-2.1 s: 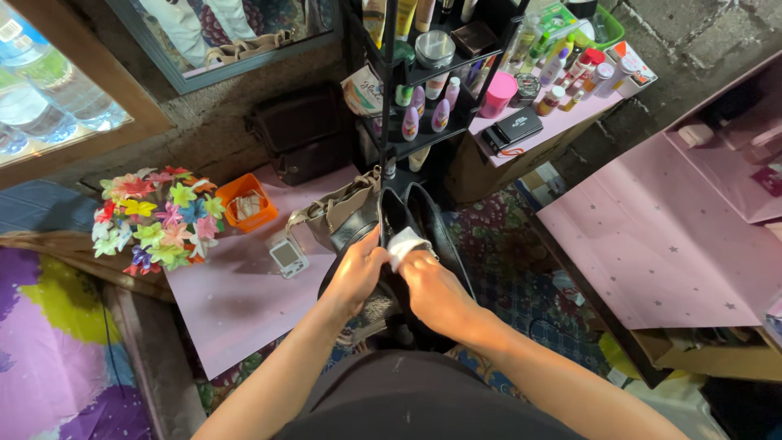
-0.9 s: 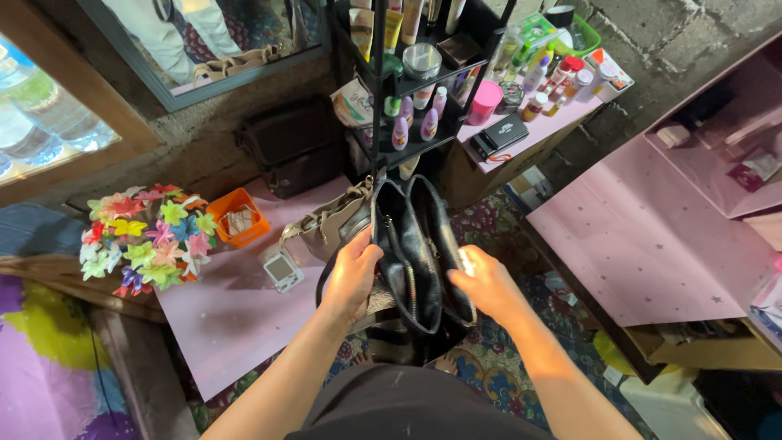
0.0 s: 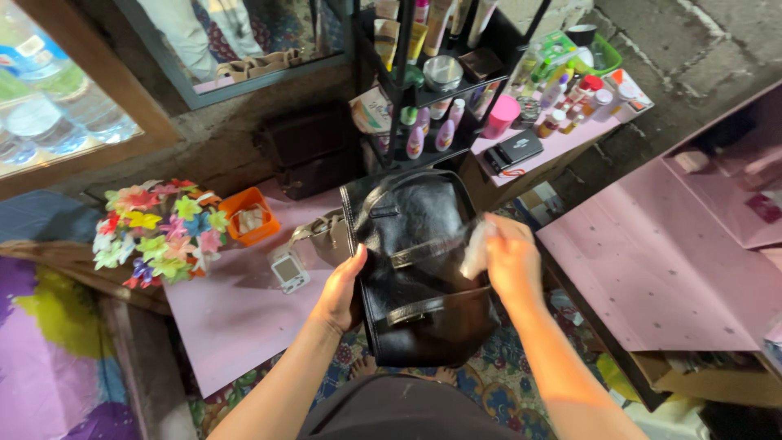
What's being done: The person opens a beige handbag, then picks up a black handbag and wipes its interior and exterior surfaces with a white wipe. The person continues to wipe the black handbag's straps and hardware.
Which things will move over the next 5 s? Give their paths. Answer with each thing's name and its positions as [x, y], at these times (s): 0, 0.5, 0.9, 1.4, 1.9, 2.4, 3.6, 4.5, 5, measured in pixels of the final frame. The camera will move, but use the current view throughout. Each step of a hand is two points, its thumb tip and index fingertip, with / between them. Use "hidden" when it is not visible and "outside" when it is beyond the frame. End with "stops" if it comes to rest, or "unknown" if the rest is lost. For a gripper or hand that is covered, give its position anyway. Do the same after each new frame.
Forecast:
black leather handbag: [418, 266] [422, 282] [413, 288] [421, 291] [427, 297] [430, 285] [413, 289] [400, 290] [399, 291]
white wipe: [475, 251] [477, 238] [430, 248] [396, 263] [409, 236] [421, 211] hidden [437, 359] [446, 306]
left hand: [362, 246]/[390, 252] [385, 269]/[394, 260] [386, 294]/[397, 267] [396, 295]/[406, 275] [406, 299]/[418, 275] [397, 302]/[412, 280] [371, 308]/[393, 284] [360, 303]/[376, 282] [364, 273]/[384, 277]
right hand: [493, 230]/[490, 218] [480, 235]/[485, 228] [446, 255]/[441, 244] [416, 265]/[409, 254] [404, 270]/[405, 261] [437, 217]/[423, 201] [442, 297]/[427, 277] [443, 366]/[427, 351] [454, 319]/[438, 285]

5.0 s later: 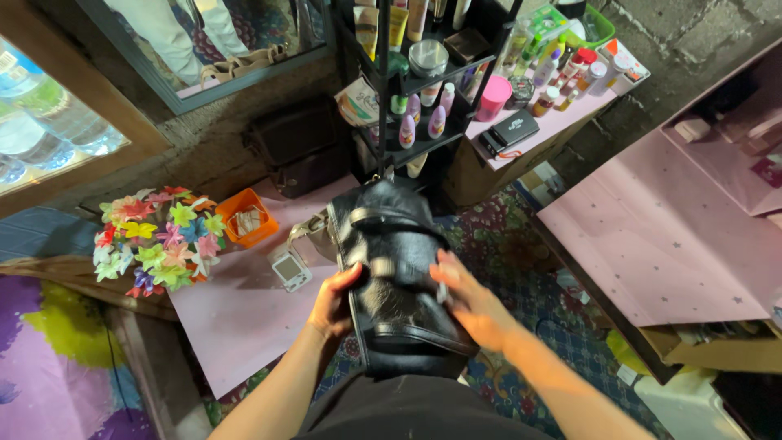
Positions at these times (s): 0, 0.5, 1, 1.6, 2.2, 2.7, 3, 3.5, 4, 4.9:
black leather handbag: [393, 279] [380, 279] [397, 269] [405, 275] [396, 279] [384, 253] [383, 254] [377, 261] [374, 263] [429, 303]
white wipe: [441, 291] [447, 340] [403, 287] hidden hidden [415, 298] [419, 296] [435, 282] [420, 287] hidden
left hand: [357, 264]/[378, 266] [342, 264]/[361, 265] [362, 245]/[384, 254] [357, 238]/[386, 254] [367, 260]/[379, 260] [351, 241]/[366, 242] [340, 240]/[354, 239] [335, 244]/[351, 239] [337, 245]/[351, 240] [406, 261]/[384, 270]
right hand: [450, 303]/[432, 271] [462, 343]/[433, 318] [412, 281]/[391, 274] [380, 280]/[363, 265] [446, 330]/[426, 315] [433, 299]/[419, 285] [435, 305]/[419, 294] [437, 297]/[427, 280] [413, 335]/[412, 297] [489, 292]/[489, 280]

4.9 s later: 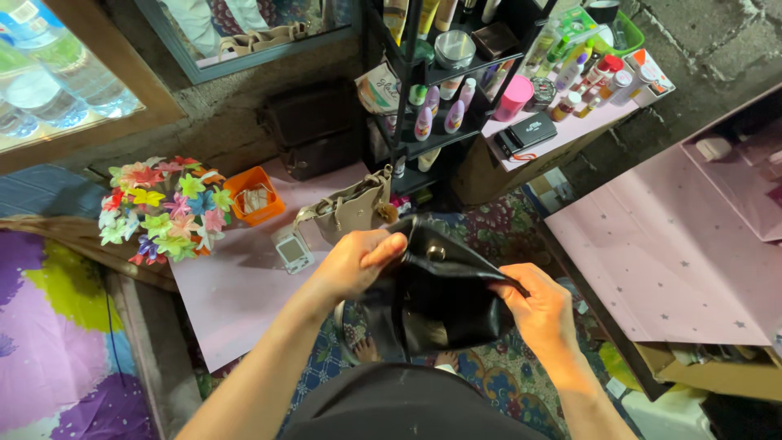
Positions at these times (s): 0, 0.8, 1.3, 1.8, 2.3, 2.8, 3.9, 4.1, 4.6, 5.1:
black leather handbag: [434, 291] [416, 288] [391, 309] [389, 304] [390, 314] [388, 311] [405, 272] [401, 277] [430, 262] [423, 271]
white wipe: hidden [494, 262] [409, 293] [413, 286] [416, 281] [394, 281] [435, 252] [427, 222] [451, 182] [552, 207]
left hand: [414, 247]/[390, 255] [414, 267]/[384, 283] [393, 267]/[379, 291] [395, 276]/[379, 301] [395, 281]/[385, 303] [367, 267]/[385, 290] [373, 226]/[380, 233] [386, 221]/[391, 230] [411, 248]/[407, 170] [394, 230]/[391, 188]
right hand: [495, 284]/[496, 273] [506, 274]/[510, 249] [426, 313]/[410, 299] [432, 335]/[394, 321] [436, 295]/[429, 285] [414, 302]/[401, 289] [431, 287]/[438, 263] [439, 272]/[443, 238] [456, 219]/[464, 196] [554, 220]/[561, 212]

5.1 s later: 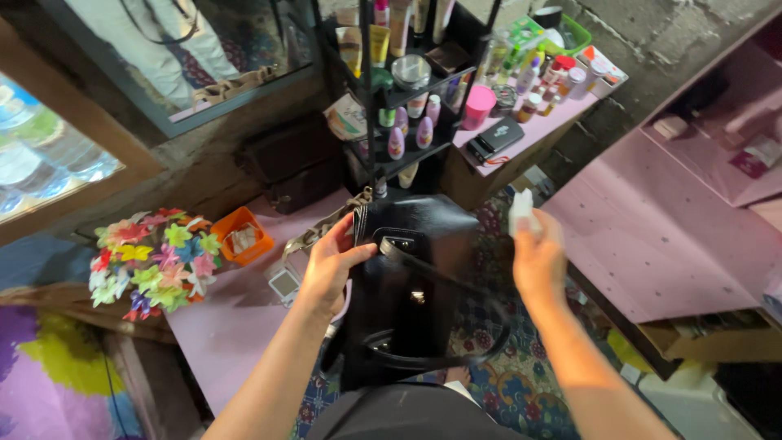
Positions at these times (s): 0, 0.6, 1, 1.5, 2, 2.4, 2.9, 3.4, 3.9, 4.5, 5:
black leather handbag: [406, 287] [449, 311] [491, 320] [546, 347] [599, 344] [626, 343] [639, 311] [676, 305] [688, 282] [672, 256] [715, 239]
white wipe: [522, 211] [487, 203] [477, 262] [578, 316] [625, 314] [673, 277] [698, 295] [689, 309] [765, 286] [693, 258] [736, 282]
left hand: [373, 251]/[367, 213] [415, 287]/[424, 263] [457, 301]/[468, 267] [518, 329]/[516, 295] [562, 329]/[573, 296] [590, 331]/[601, 292] [602, 293]/[613, 269] [639, 286]/[651, 263] [669, 268]/[666, 241] [660, 232]/[650, 217] [687, 214]/[669, 195]
right hand: [525, 223]/[531, 215] [477, 230]/[477, 219] [488, 292]/[479, 274] [581, 364]/[572, 341] [621, 355]/[630, 327] [647, 322]/[664, 292] [710, 336]/[719, 315] [709, 333]/[702, 319] [755, 321]/[770, 310] [688, 294]/[701, 262] [716, 332]/[751, 289]

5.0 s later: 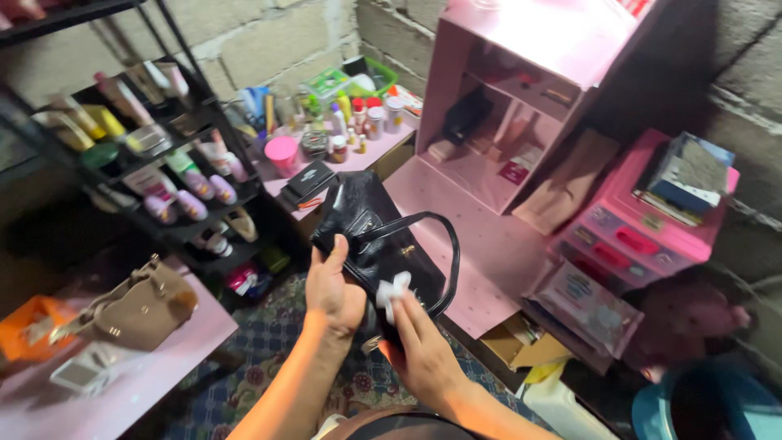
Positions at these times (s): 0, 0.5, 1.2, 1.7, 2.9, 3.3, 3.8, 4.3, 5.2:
black leather handbag: [379, 254] [323, 275] [247, 309] [202, 350] [143, 435] [94, 400] [59, 400] [31, 409] [96, 370]
white wipe: [392, 292] [354, 295] [170, 340] [72, 378] outside [119, 391] [163, 398] [134, 361] outside
left hand: [339, 238]/[336, 221] [298, 259]/[279, 240] [207, 323]/[225, 303] [156, 348]/[183, 335] [97, 406]/[120, 418] [40, 434]/[58, 422] outside/[40, 409] outside/[32, 401] [61, 399]/[78, 378]
right hand: [385, 342]/[396, 297] [353, 330]/[363, 314] [171, 358]/[185, 354] [104, 405]/[77, 402] outside [163, 398]/[119, 408] [195, 405]/[165, 402] [156, 368]/[138, 358] outside

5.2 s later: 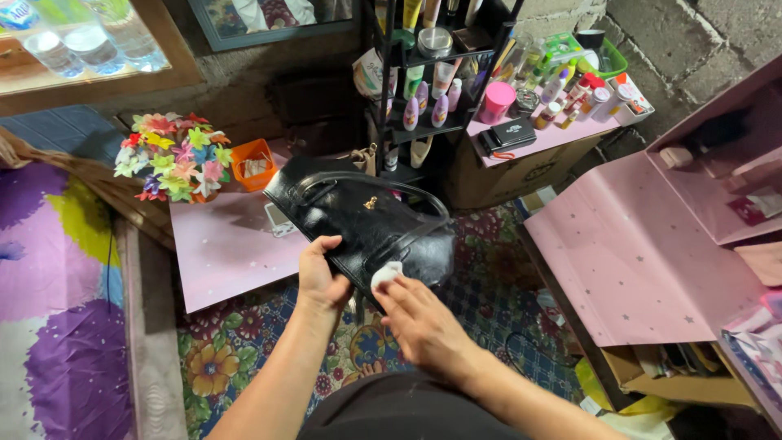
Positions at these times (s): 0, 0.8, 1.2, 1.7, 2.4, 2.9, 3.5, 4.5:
black leather handbag: [364, 226] [371, 248] [388, 224] [390, 196] [344, 204] [312, 191] [319, 184] [368, 198]
white wipe: [386, 275] [433, 239] [454, 206] [476, 171] [366, 194] [422, 203] [319, 197] [424, 192]
left hand: [336, 237]/[349, 226] [334, 245]/[350, 233] [345, 227]/[351, 222] [356, 210]/[362, 211] [326, 217]/[328, 221] [283, 197]/[286, 196] [305, 184]/[307, 183] [374, 176]/[357, 167]
right hand: [385, 324]/[376, 288] [420, 295]/[438, 251] [452, 261]/[448, 243] [467, 206]/[475, 177] [381, 222]/[364, 195] [427, 210]/[427, 201] [310, 198]/[324, 195] [408, 189]/[435, 212]

